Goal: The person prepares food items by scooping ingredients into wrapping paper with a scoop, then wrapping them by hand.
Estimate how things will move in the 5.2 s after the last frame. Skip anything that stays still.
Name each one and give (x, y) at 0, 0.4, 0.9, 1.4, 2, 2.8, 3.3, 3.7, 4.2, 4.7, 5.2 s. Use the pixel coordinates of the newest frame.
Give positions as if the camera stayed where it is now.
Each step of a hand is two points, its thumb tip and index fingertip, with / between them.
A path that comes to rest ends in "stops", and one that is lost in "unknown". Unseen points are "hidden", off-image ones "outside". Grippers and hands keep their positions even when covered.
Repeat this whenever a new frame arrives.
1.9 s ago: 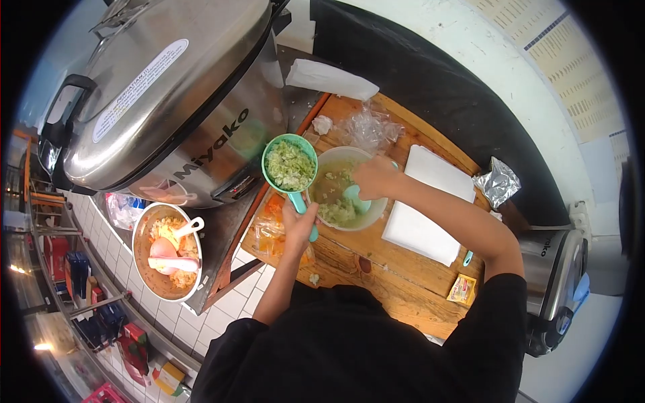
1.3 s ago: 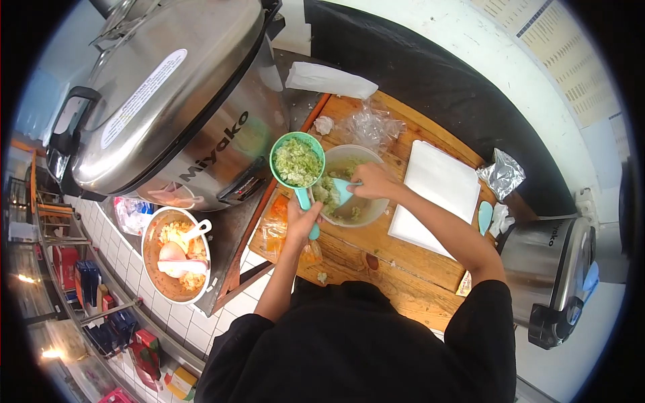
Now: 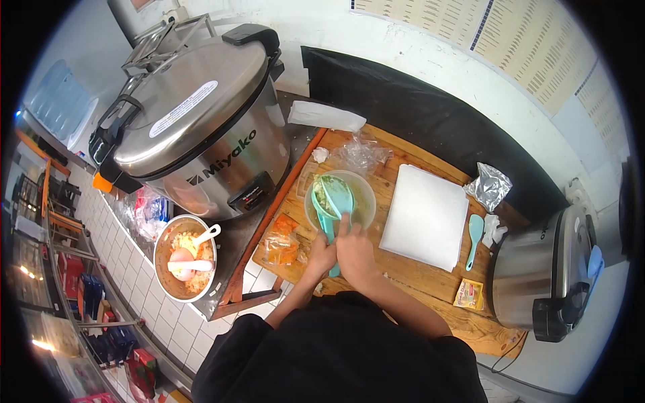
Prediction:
teal rice mold scoop: (328, 209) (330, 204) (326, 205) (325, 210) (326, 208) (311, 210) (407, 231) (452, 241) (420, 216) (424, 211) (338, 210)
teal rice paddle: (342, 205) (344, 206) (338, 199) (336, 209) (340, 212) (359, 213) (365, 206) stops
portion of green rice: (326, 194) (327, 197) (325, 200) (321, 199) (323, 198) (310, 204) (416, 224) (460, 235) (447, 228) (435, 221) (424, 214)
left hand: (341, 233)/(340, 226) (339, 237)/(340, 235) (330, 238)/(328, 240) (332, 244)/(330, 244) (333, 243)/(331, 245) (328, 251)/(323, 247) (404, 274)/(402, 268) (417, 275)/(409, 263) (407, 256)/(411, 241) (402, 257)/(405, 250) (396, 252)/(399, 251)
right hand: (346, 240)/(350, 213) (362, 237)/(360, 211) (365, 225)/(349, 199) (360, 239)/(347, 213) (363, 247)/(354, 219) (359, 210)/(360, 215) (406, 249)/(386, 245) (459, 253)/(450, 251) (427, 215)/(435, 214) (429, 216)/(438, 213) (349, 230)/(353, 214)

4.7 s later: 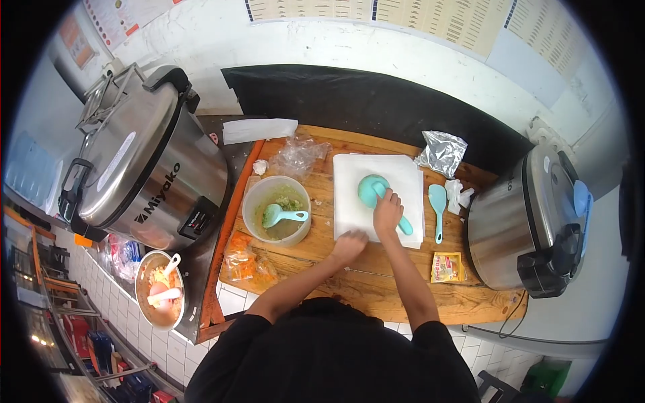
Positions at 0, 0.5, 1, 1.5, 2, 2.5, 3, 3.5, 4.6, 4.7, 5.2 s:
teal rice mold scoop: (376, 194) (280, 216) (270, 219) stops
portion of green rice: (384, 202) (372, 198) (366, 216) (365, 216) (361, 243) (360, 244) (360, 244) hidden hidden hidden hidden
white wrapping paper sheet: (378, 198) (378, 198) (368, 218) (367, 219) (359, 243) (358, 246) (359, 245) (362, 243) (357, 247) (358, 246) (357, 253)
left hand: (360, 246)/(362, 239) (353, 243)/(356, 241) (345, 260)/(346, 259) (352, 251)/(350, 248) (341, 283)/(341, 281) (343, 283)/(343, 279) (348, 278)/(348, 273) (353, 250)/(360, 246) (345, 241)/(343, 233) (345, 240)/(344, 230) (338, 254)/(341, 246)
right hand: (378, 198)/(387, 193) (284, 232)/(284, 216) (365, 263)/(364, 255) (370, 254)/(369, 252) (363, 284)/(362, 284) (369, 214)/(377, 195) (370, 228)/(373, 227) (368, 251)/(369, 251) (377, 253)/(385, 241) (384, 247)/(390, 240) (374, 266)/(375, 260)

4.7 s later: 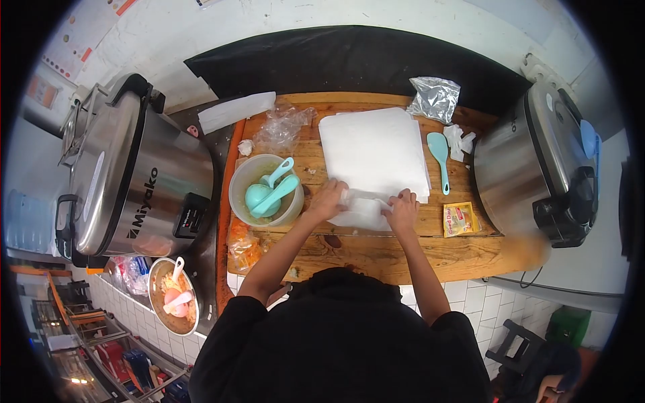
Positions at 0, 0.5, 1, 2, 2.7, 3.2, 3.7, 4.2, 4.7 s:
white wrapping paper sheet: (362, 210) (363, 216) (361, 217) (369, 218) outside outside outside outside hidden
left hand: (347, 206)/(344, 195) (342, 222)/(344, 213) (339, 229)/(345, 210) (353, 219)/(364, 204) outside outside outside outside outside
right hand: (389, 207)/(394, 198) (381, 229)/(382, 222) (386, 235)/(383, 223) (376, 231)/(380, 219) outside outside outside outside outside

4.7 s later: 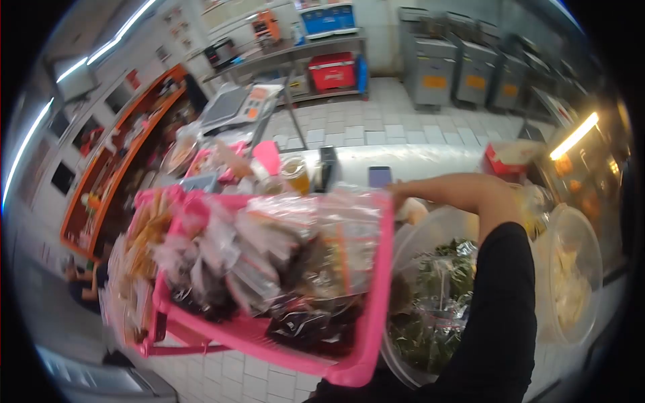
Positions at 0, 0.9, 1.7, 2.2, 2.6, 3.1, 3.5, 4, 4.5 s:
left hand: (297, 375)/(297, 366) (210, 378)/(211, 377) (173, 376)/(174, 378) (127, 311)/(128, 313) (141, 286)/(144, 291) (139, 247)/(139, 253) (142, 242)/(142, 250) (149, 242)/(146, 248) (139, 235)/(140, 243)
right hand: (391, 228)/(376, 196) (117, 363)/(126, 358) (108, 305)/(109, 307) (113, 268)/(116, 265) (119, 248)/(122, 246) (138, 232)/(141, 234) (152, 215)/(156, 207) (151, 217)/(154, 212) (141, 211)/(143, 210)

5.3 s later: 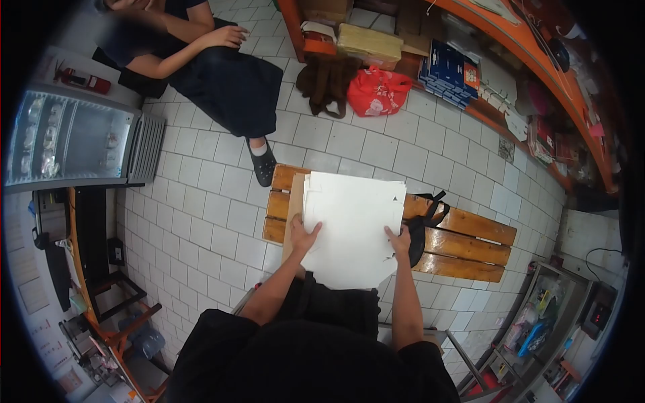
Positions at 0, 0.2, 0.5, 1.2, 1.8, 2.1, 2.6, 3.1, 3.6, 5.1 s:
stack of flat white cardboard box blanks: (352, 229) (353, 230) (329, 243) (317, 242) (340, 252) (351, 244) (335, 272) (341, 269) (347, 266) (345, 262)
left hand: (322, 225)/(298, 214) (323, 217)/(296, 214) (277, 201)/(303, 203) (224, 206)/(254, 202) (242, 212)/(286, 192) (276, 208)/(295, 208) (245, 247)/(282, 239) (256, 255)/(291, 235) (260, 278)/(277, 236) (294, 240)/(293, 243)
right hand: (389, 229)/(401, 228) (384, 230)/(390, 224) (351, 272)/(364, 258) (363, 276)/(372, 268) (374, 281)/(394, 263) (379, 277)/(394, 265) (369, 289)/(380, 283) (369, 292)/(378, 282) (379, 286)/(391, 274) (365, 264)/(372, 252)

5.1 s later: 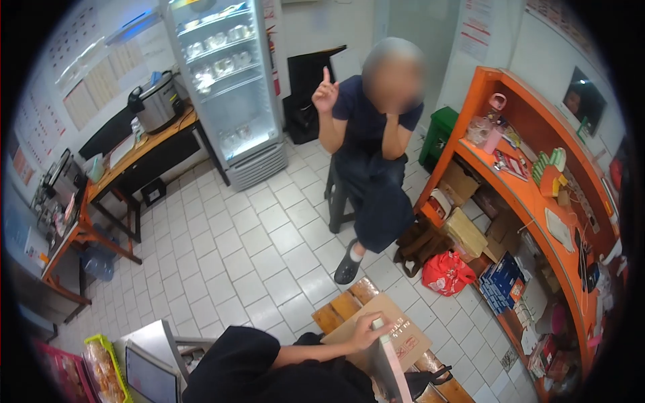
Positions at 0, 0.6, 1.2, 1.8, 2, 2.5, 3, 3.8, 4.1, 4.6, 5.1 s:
left hand: (391, 326)/(385, 328) (385, 330)/(379, 330) (385, 330)/(379, 331) (387, 330)/(378, 331) (388, 330)/(378, 331) (387, 327)/(378, 329) (383, 329)/(375, 330) (393, 341)/(388, 320) (392, 332)/(388, 316) stops
right hand: (394, 376)/(401, 371) (384, 392)/(392, 388) outside/(383, 401) outside outside outside outside (391, 344)/(391, 345) (392, 342)/(388, 342) (389, 344)/(387, 341) (389, 344)/(389, 335)

